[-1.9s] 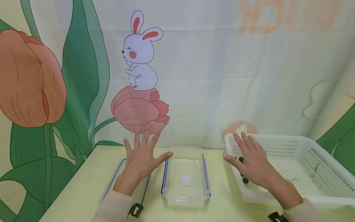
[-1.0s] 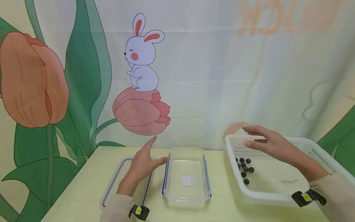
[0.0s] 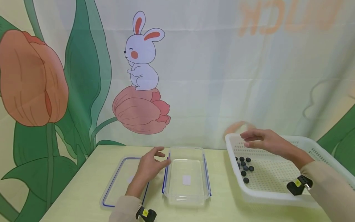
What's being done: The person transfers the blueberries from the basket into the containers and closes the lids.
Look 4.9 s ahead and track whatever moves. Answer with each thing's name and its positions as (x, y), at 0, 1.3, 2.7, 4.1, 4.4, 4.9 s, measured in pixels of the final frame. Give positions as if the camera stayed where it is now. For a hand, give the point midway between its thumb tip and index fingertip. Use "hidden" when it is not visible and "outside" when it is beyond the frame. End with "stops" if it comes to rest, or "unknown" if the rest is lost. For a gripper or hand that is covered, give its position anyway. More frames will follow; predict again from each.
blueberry: (251, 168) (251, 168) (239, 141) (197, 160) (190, 166) (180, 181)
right hand: (238, 138) (244, 161) (233, 139) (196, 156) (189, 162) (179, 176)

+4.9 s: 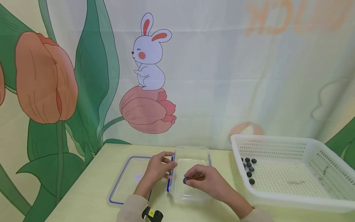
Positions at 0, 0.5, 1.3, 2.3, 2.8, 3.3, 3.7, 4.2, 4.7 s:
blueberry: (186, 180) (177, 193) stops
blueberry: (251, 169) (251, 169) (251, 169) (251, 169) (251, 169) (251, 169) (251, 169) (251, 169) (249, 157)
right hand: (185, 175) (184, 178) (215, 151) (240, 143) (244, 141) (243, 153) (245, 162) (246, 166) (243, 154)

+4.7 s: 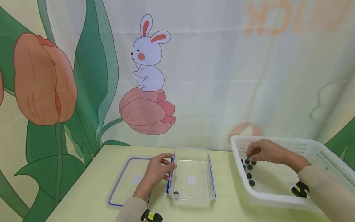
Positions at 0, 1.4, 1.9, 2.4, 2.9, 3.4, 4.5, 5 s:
blueberry: (248, 158) (228, 146) (218, 155) (203, 170) (192, 183) (190, 190) (206, 199) (206, 199)
right hand: (242, 155) (226, 144) (216, 152) (201, 166) (191, 178) (188, 184) (209, 154) (220, 141)

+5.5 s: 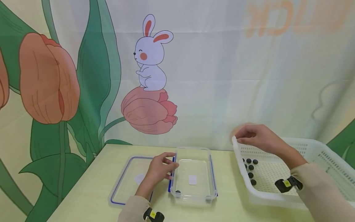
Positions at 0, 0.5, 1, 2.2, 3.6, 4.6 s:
blueberry: (255, 162) (255, 162) (255, 162) (255, 160) (229, 146) (203, 173)
right hand: (232, 137) (239, 142) (245, 149) (249, 156) (226, 143) (201, 168)

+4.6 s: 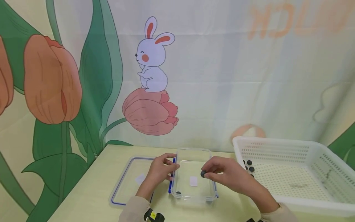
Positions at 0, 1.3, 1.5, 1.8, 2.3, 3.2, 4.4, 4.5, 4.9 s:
blueberry: (204, 174) (202, 200) stops
blueberry: (251, 169) (251, 169) (251, 169) (251, 169) (251, 169) (251, 169) (252, 168) (252, 166) (252, 146)
right hand: (202, 169) (205, 173) (210, 167) (220, 158) (233, 150) (245, 155) (246, 163) (246, 161) (245, 144)

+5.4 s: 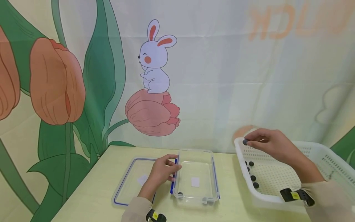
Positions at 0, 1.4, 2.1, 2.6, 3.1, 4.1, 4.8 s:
blueberry: (246, 142) (209, 169) (200, 183) (199, 202) stops
right hand: (241, 140) (207, 165) (199, 177) (203, 173) (213, 163) (239, 140) (242, 147)

